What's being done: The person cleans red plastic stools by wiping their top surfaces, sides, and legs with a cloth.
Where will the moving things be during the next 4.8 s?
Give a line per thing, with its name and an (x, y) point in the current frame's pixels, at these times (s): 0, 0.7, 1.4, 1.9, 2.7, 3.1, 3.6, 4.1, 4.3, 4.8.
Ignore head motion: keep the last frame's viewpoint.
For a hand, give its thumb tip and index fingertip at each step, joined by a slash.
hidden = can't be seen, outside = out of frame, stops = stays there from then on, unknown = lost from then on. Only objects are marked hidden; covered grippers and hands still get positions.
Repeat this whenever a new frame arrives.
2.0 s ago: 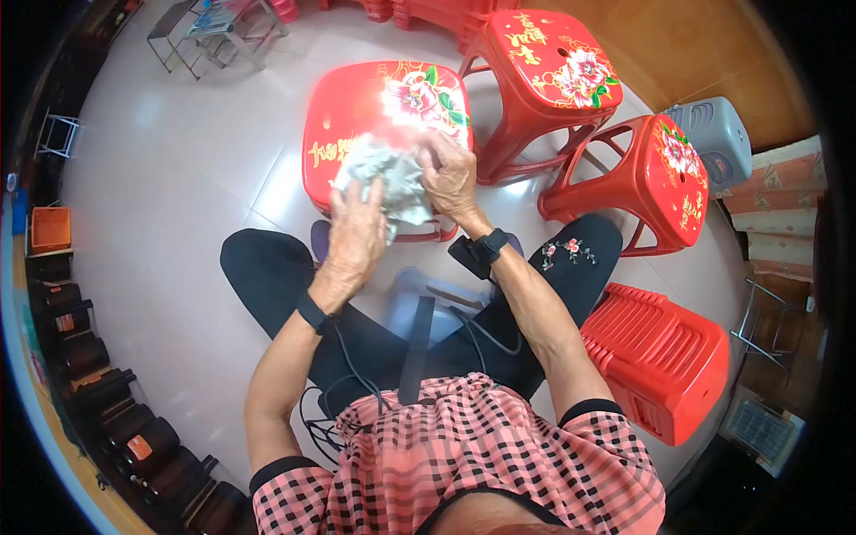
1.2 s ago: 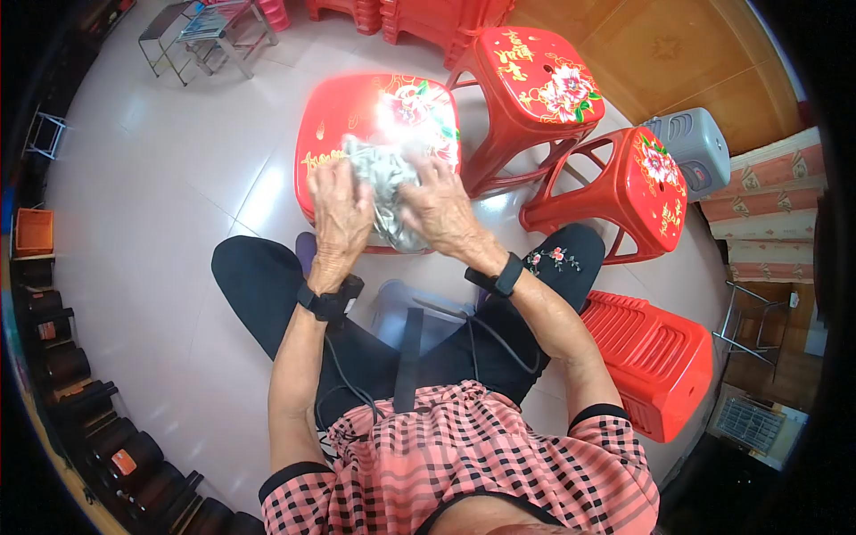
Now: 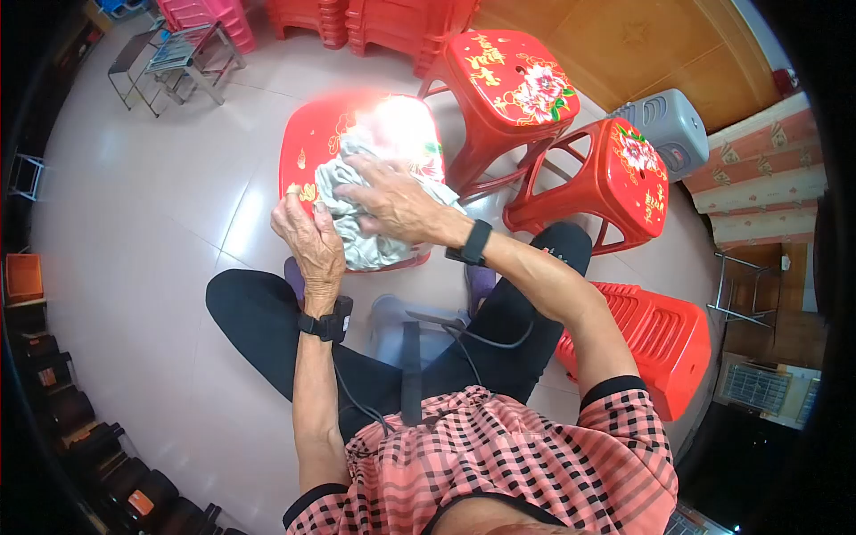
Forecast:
pale grey-green cloth: (370, 203) (357, 137) (413, 174) (444, 229) (453, 209) (400, 144) (316, 139) (281, 217) (294, 195) (393, 168)
red plastic stool with flower print: (361, 174) (369, 175) (381, 177) (378, 176) (375, 174) (366, 178) (350, 180) (343, 171) (353, 173) (358, 180)
left hand: (321, 206)/(299, 185) (365, 201)/(334, 176) (362, 199)/(340, 180) (362, 199)/(342, 181) (360, 202)/(341, 182) (359, 203)/(344, 186) (362, 207)/(351, 195) (371, 216)/(361, 199) (364, 213)/(359, 196) (279, 196)/(286, 190)
right hand: (367, 220)/(345, 189) (370, 104)/(371, 86) (447, 172)/(452, 156) (442, 232)/(447, 229) (446, 225)/(466, 208) (419, 146)/(428, 117) (297, 117)/(286, 104) (270, 231)/(268, 226) (286, 186)/(270, 170) (421, 181)/(416, 144)

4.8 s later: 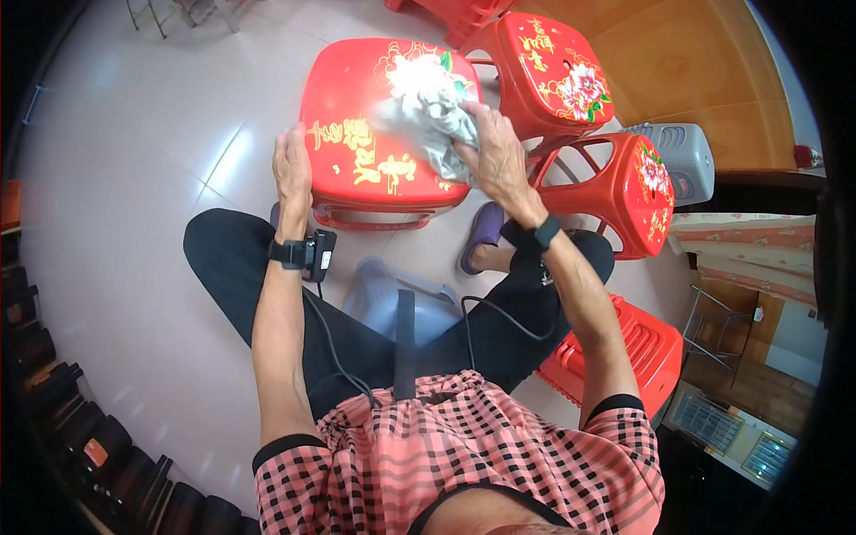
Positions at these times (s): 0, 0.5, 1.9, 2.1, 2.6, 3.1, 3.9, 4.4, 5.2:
pale grey-green cloth: (435, 124) (361, 167) (362, 201) (378, 205) (490, 188) (372, 227) (431, 112) (432, 107) (435, 106)
red plastic stool with flower print: (388, 130) (396, 126) (419, 122) (423, 120) (422, 126) (422, 129) (403, 143) (395, 142) (420, 128)
left hand: (298, 129)/(304, 125) (257, 134)/(297, 127) (326, 126)/(346, 126) (329, 126)/(345, 127) (335, 125)/(351, 126) (331, 126)/(350, 128) (245, 209)/(243, 187) (246, 320)/(257, 316) (213, 282)/(207, 257)
right hand: (459, 146)/(467, 105) (324, 196)/(312, 147) (360, 218)/(356, 221) (389, 212)/(377, 217) (471, 200)/(479, 186) (368, 226)/(360, 225) (435, 115)/(439, 106) stops

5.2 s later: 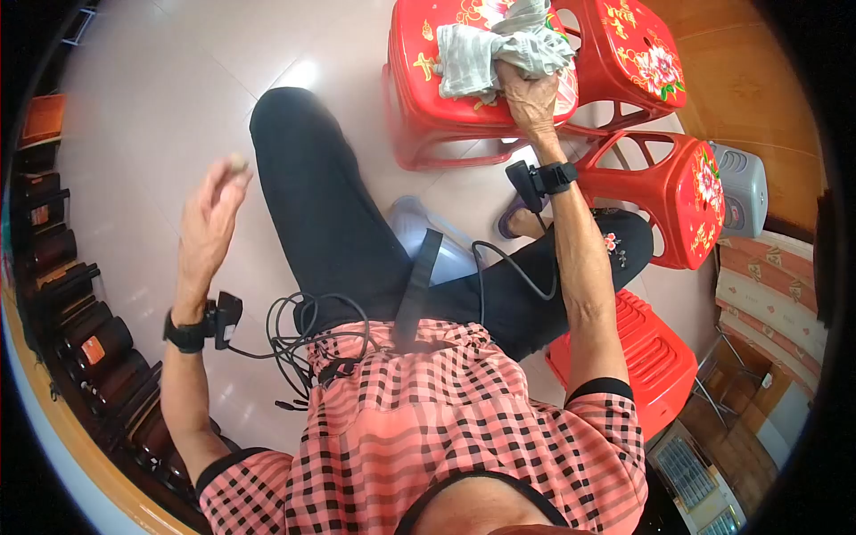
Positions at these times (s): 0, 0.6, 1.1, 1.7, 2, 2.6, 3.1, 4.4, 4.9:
pale grey-green cloth: (498, 51) (532, 34) (416, 84) outside outside (383, 136) (384, 159) (413, 181) (516, 181)
red plastic stool with flower print: (479, 70) (469, 63) (464, 60) (460, 52) (465, 58) (470, 57) (463, 53) (477, 57) (484, 65)
left hand: (238, 181)/(239, 159) (517, 78)/(506, 26) (386, 117)/(383, 80) outside outside (381, 125)/(364, 110) (378, 158)/(372, 156) (414, 170)/(414, 170) (508, 178)/(506, 167)
right hand: (499, 62)/(502, 52) (536, 60)/(515, 66) (499, 69)/(491, 56) (484, 68)/(483, 66) (487, 69)/(487, 68) (482, 63)/(484, 61) (482, 66)/(482, 66) (483, 60)/(484, 60) (537, 153)/(541, 146)

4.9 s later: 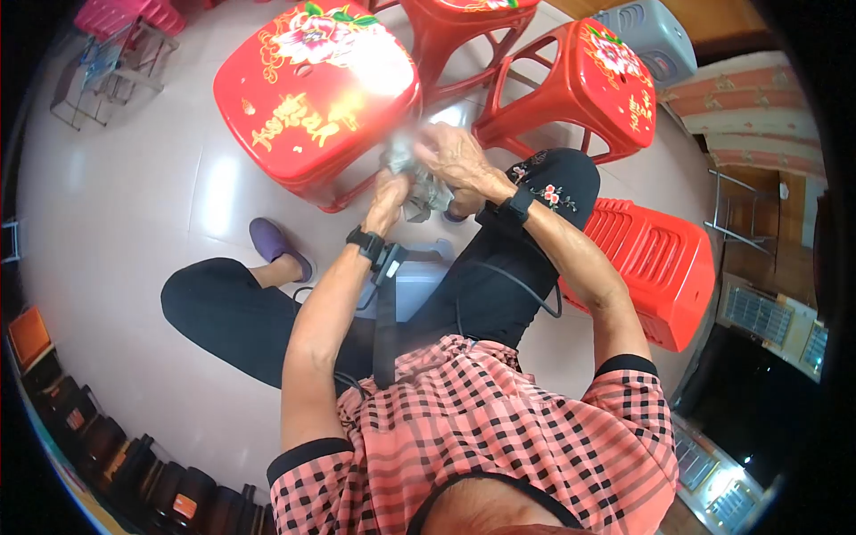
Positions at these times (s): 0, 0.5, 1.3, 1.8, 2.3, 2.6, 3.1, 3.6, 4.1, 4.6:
pale grey-green cloth: (419, 178) (419, 156) (349, 214) (417, 148) (389, 161) (328, 125) (382, 179) (375, 143) (343, 219) (363, 145)
red plastic stool with flower print: (318, 100) (324, 88) (317, 107) (306, 109) (288, 120) (255, 130) (248, 137) (261, 174) (257, 171) (254, 166)
left hand: (413, 178)/(409, 166) (372, 112)/(368, 90) (329, 109)/(311, 67) (303, 121)/(297, 78) (282, 124)/(262, 95) (234, 138)/(217, 108) (290, 122)/(267, 70) (286, 203)/(265, 150) (281, 199)/(257, 145) (275, 197)/(252, 144)
right hand: (414, 145)/(417, 134) (430, 136)/(437, 138) (355, 201)/(361, 207) (423, 148)/(430, 151) (393, 157)/(400, 154) (332, 134)/(343, 119) (385, 172)/(399, 170) (379, 142)/(391, 136) (339, 226)/(348, 220) (362, 142)/(364, 142)

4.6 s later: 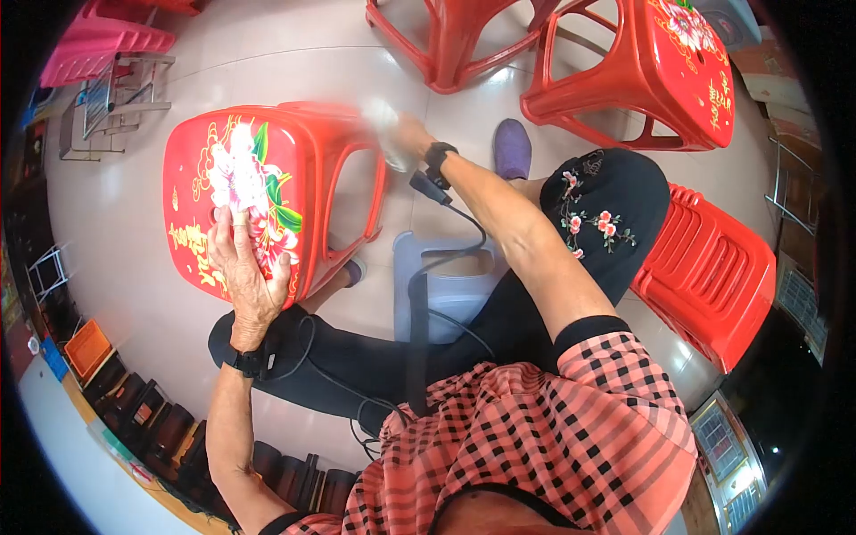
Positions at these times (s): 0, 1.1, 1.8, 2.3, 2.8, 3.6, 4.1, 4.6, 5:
pale grey-green cloth: (388, 134) (329, 52) (396, 165) (346, 65) (385, 156) (391, 183) (340, 193) (237, 43) (219, 111)
red plastic stool with flower print: (261, 203) (256, 170) (270, 159) (279, 145) (283, 150) (251, 164) (230, 179) (225, 184) (224, 194)
left hand: (281, 253)/(240, 209) (266, 226)/(230, 189) (277, 182)/(246, 142) (272, 190)/(243, 148) (270, 186)/(243, 147) (271, 181)/(241, 147) (270, 181)/(236, 155) (270, 183)/(234, 154) (253, 186)/(225, 170)
right hand: (385, 132)/(389, 128) (341, 70)/(338, 81) (406, 170)/(411, 162) (365, 77)/(366, 61) (413, 164)/(407, 146) (383, 178)/(393, 186) (337, 202)/(355, 181) (251, 69)/(271, 44) (214, 156)/(208, 126)

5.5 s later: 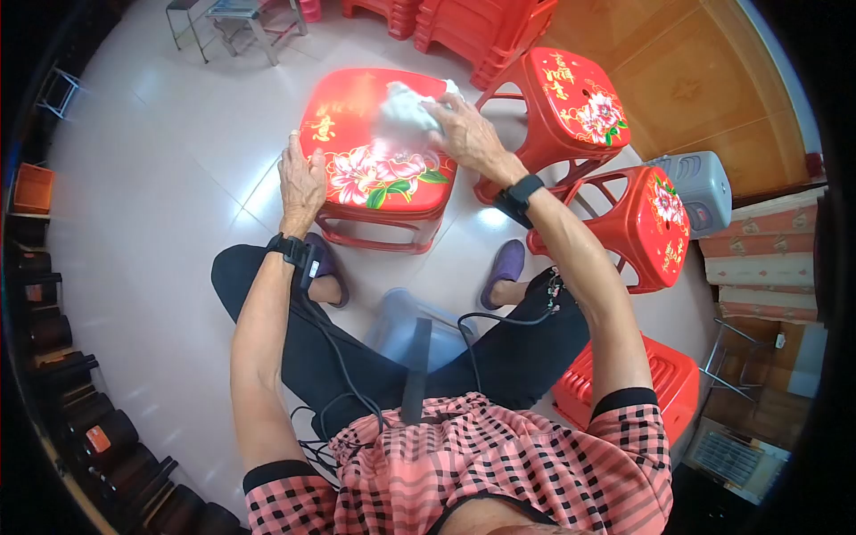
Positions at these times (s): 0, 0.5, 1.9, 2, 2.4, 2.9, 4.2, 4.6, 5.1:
pale grey-green cloth: (412, 112) (366, 74) (373, 71) (340, 86) (369, 174) (457, 109) (444, 246) (477, 166) (456, 144)
left hand: (318, 153)/(297, 132) (292, 152)/(288, 142) (279, 152)/(294, 147) (267, 153)/(286, 148) (286, 143)/(284, 145) (333, 144)/(307, 135) (331, 141)/(308, 134) stops
right hand: (430, 134)/(429, 105) (335, 89)/(347, 71) (344, 86)/(359, 68) (316, 116)/(324, 92) (364, 226)/(342, 192) (455, 138)/(472, 116) (437, 249)/(448, 247) (481, 165)/(488, 159) (455, 157)/(462, 147)

